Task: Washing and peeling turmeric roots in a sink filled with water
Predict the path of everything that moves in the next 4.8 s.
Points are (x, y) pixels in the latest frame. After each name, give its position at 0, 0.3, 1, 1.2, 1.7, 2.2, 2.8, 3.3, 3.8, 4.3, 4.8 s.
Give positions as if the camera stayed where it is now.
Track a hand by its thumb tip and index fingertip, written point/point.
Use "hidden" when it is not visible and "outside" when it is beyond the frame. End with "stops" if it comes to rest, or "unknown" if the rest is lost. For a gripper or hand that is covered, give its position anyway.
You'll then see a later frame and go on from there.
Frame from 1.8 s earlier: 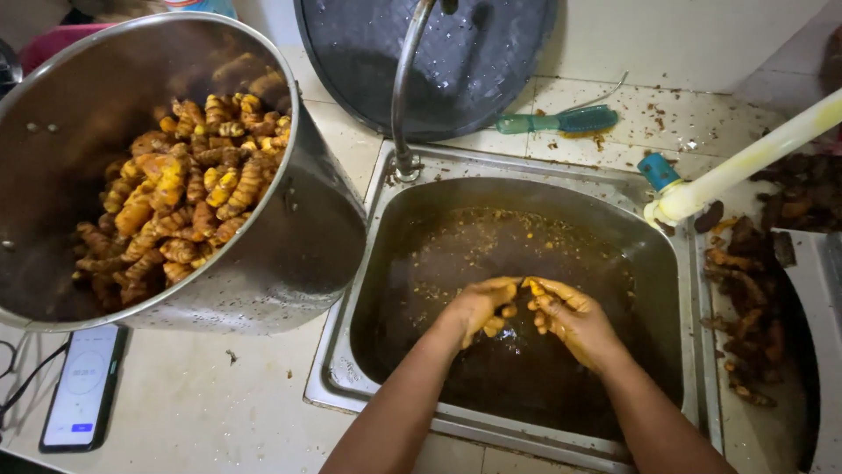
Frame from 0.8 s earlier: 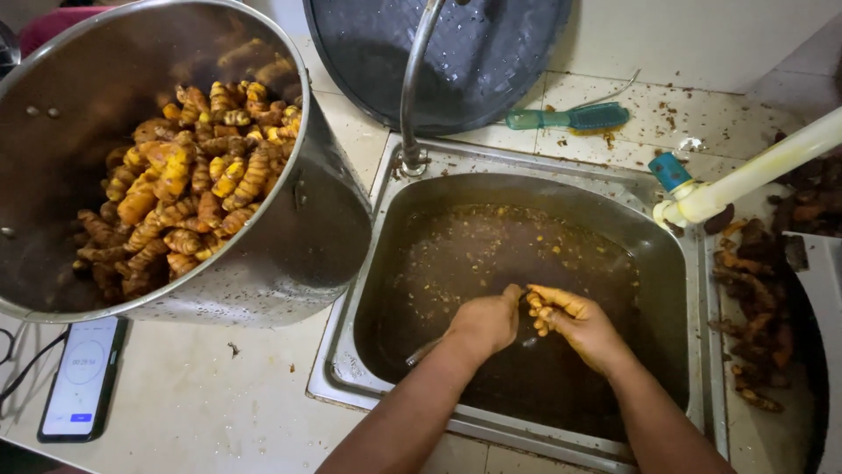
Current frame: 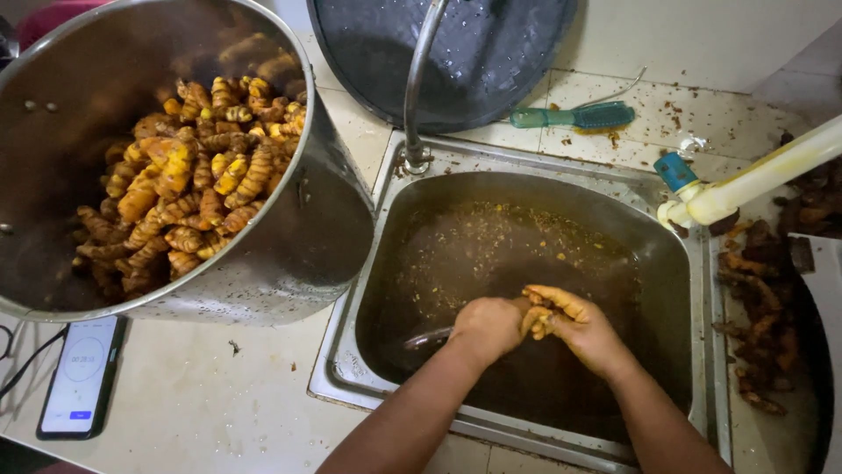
small knobby turmeric root: (539, 317) (541, 307) (548, 315) (544, 312) (542, 310) (548, 312) (552, 305) (547, 309) (543, 317) (540, 313) (542, 303)
left hand: (535, 315)/(513, 317) (540, 317)/(513, 303) (547, 315)/(528, 329) (522, 306)/(508, 312) (521, 316)/(511, 290) (520, 329)/(523, 291) (530, 304)/(536, 286) (535, 316)/(537, 297) (526, 304)/(530, 295) (526, 303)/(530, 297) (522, 295)/(532, 282)
right hand: (543, 317)/(532, 287) (548, 312)/(533, 288) (552, 318)/(543, 292) (546, 294)/(536, 291) (548, 295)/(535, 291) (551, 301)/(534, 289) (556, 299)/(542, 285) (552, 304)/(536, 291) (544, 309)/(530, 299) (543, 313)/(530, 299) (548, 304)/(536, 284)

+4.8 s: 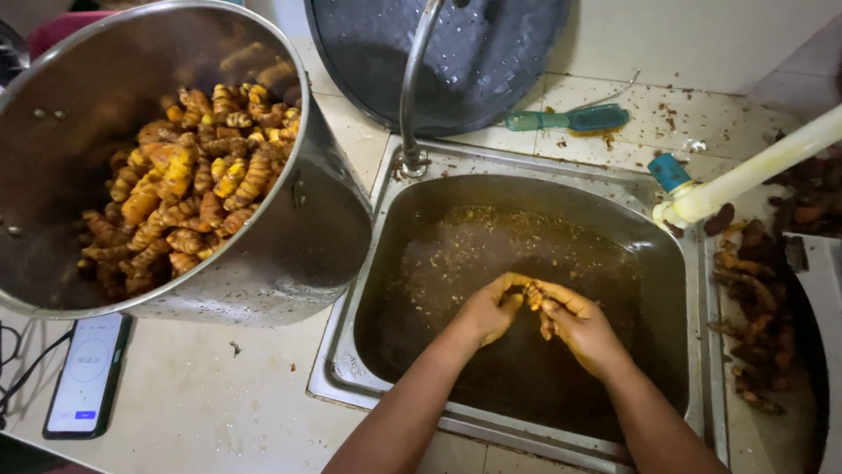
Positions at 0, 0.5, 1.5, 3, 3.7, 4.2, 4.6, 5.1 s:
left hand: (520, 296)/(530, 283) (518, 293)/(524, 290) (510, 302)/(512, 297) (517, 314)/(525, 292) (525, 295)/(533, 277) (535, 312)/(540, 288) stops

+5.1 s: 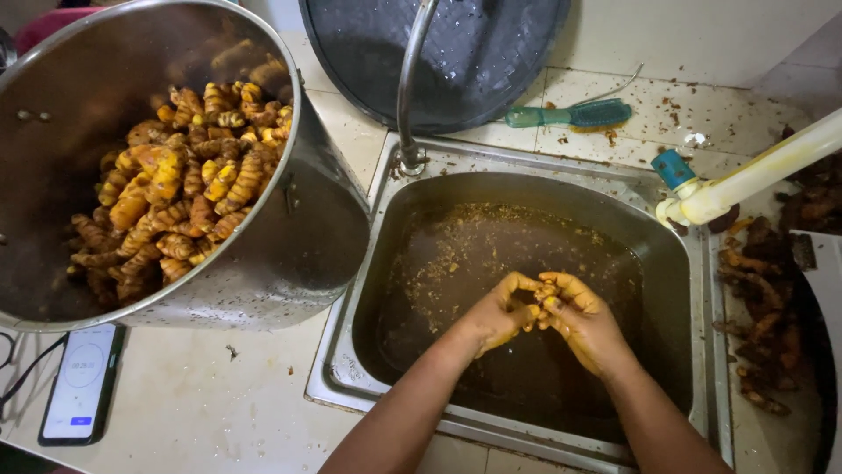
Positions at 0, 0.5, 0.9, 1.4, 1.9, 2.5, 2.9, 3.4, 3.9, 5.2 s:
left hand: (538, 308)/(540, 287) (536, 302)/(539, 283) (531, 302)/(535, 276) (531, 301)/(535, 283) (535, 313)/(541, 289) (538, 307)/(544, 290) (528, 298)/(533, 286) (532, 301)/(536, 291) (536, 306)/(538, 290) (521, 313)/(536, 288)
right hand: (548, 299)/(543, 276) (546, 300)/(548, 280) (544, 300)/(549, 283) (546, 305)/(542, 279) (544, 310)/(548, 281) (554, 305)/(546, 288) (554, 306)/(548, 288) (541, 313)/(574, 274) (547, 309)/(576, 271) (553, 303)/(544, 281)

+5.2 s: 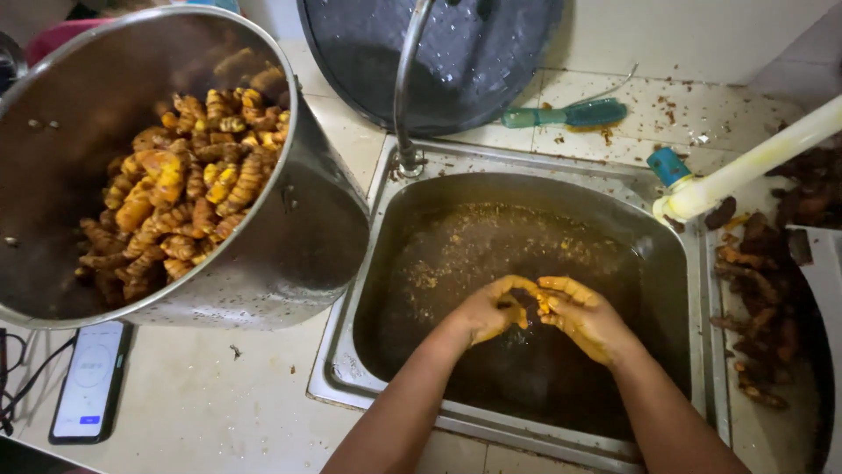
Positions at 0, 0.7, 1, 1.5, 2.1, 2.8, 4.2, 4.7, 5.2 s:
small paring knife: hidden hidden hidden hidden hidden (524, 305) (520, 296) (475, 312) (434, 326)
left hand: (519, 312)/(534, 287) (526, 316)/(540, 297) (526, 310)/(538, 294) (514, 289)/(522, 280) (522, 299)/(530, 285) (532, 312)/(542, 289) (526, 305)/(532, 285) (519, 288)/(524, 275) (515, 289)/(523, 275)
right hand: (551, 302)/(543, 280) (546, 301)/(538, 283) (545, 304)/(537, 289) (544, 296)/(532, 281) (559, 292)/(546, 293) (549, 293)/(539, 292) (538, 301)/(534, 289) (531, 306)/(528, 290) (526, 308)/(526, 288)

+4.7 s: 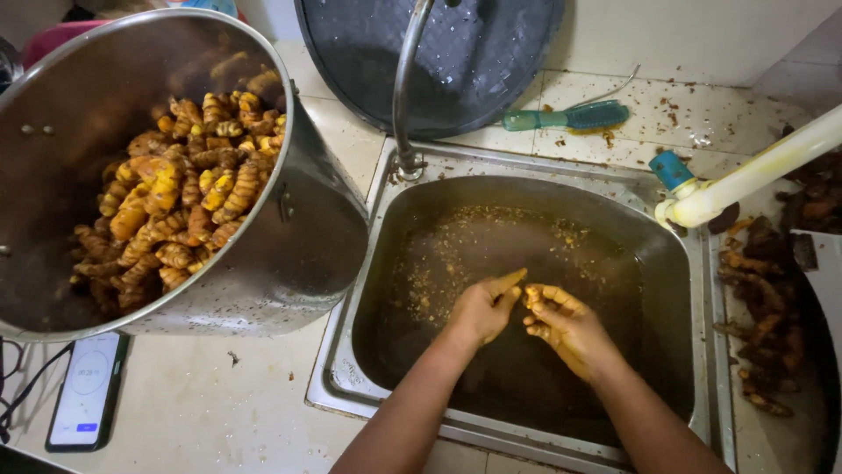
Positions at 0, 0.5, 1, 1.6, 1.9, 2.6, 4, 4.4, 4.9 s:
small knobby turmeric root: (533, 299) (531, 304) (541, 311) (535, 300) (532, 302) (527, 307) (533, 301) (543, 316) (533, 298)
small paring knife: (476, 314) (435, 328) (397, 340) hidden hidden (515, 295) (418, 355) (445, 338) (479, 317)
left hand: (520, 290)/(525, 277) (517, 291)/(525, 277) (480, 310)/(475, 298) (525, 313)/(527, 284) (522, 313)/(527, 296) (513, 300)/(515, 293) (517, 301)/(519, 293) (497, 325)/(497, 318) (522, 310)/(526, 292)

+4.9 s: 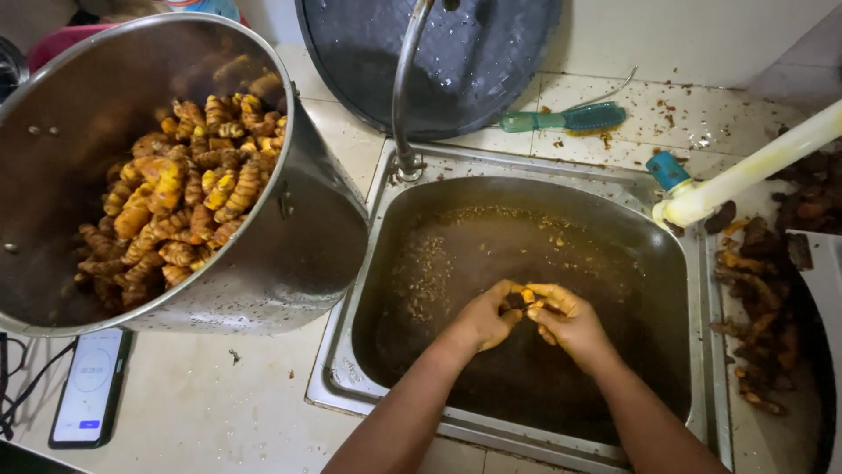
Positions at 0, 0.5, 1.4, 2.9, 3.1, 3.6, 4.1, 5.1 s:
small paring knife: (478, 318) (511, 298) hidden hidden hidden (469, 271) (473, 279) (469, 269)
left hand: (520, 311)/(524, 294) (515, 301)/(517, 299) (503, 321)/(503, 307) (460, 312)/(460, 305) (463, 292)/(451, 278) (457, 308)/(459, 280) (454, 309)/(462, 291) (456, 299)/(457, 280)
right hand: (531, 313)/(530, 289) (528, 318)/(528, 294) (536, 311)/(524, 303) (323, 156)/(302, 98) (504, 212)/(496, 214) (493, 337)/(496, 324) (541, 300)/(507, 329) (504, 306)/(502, 284)

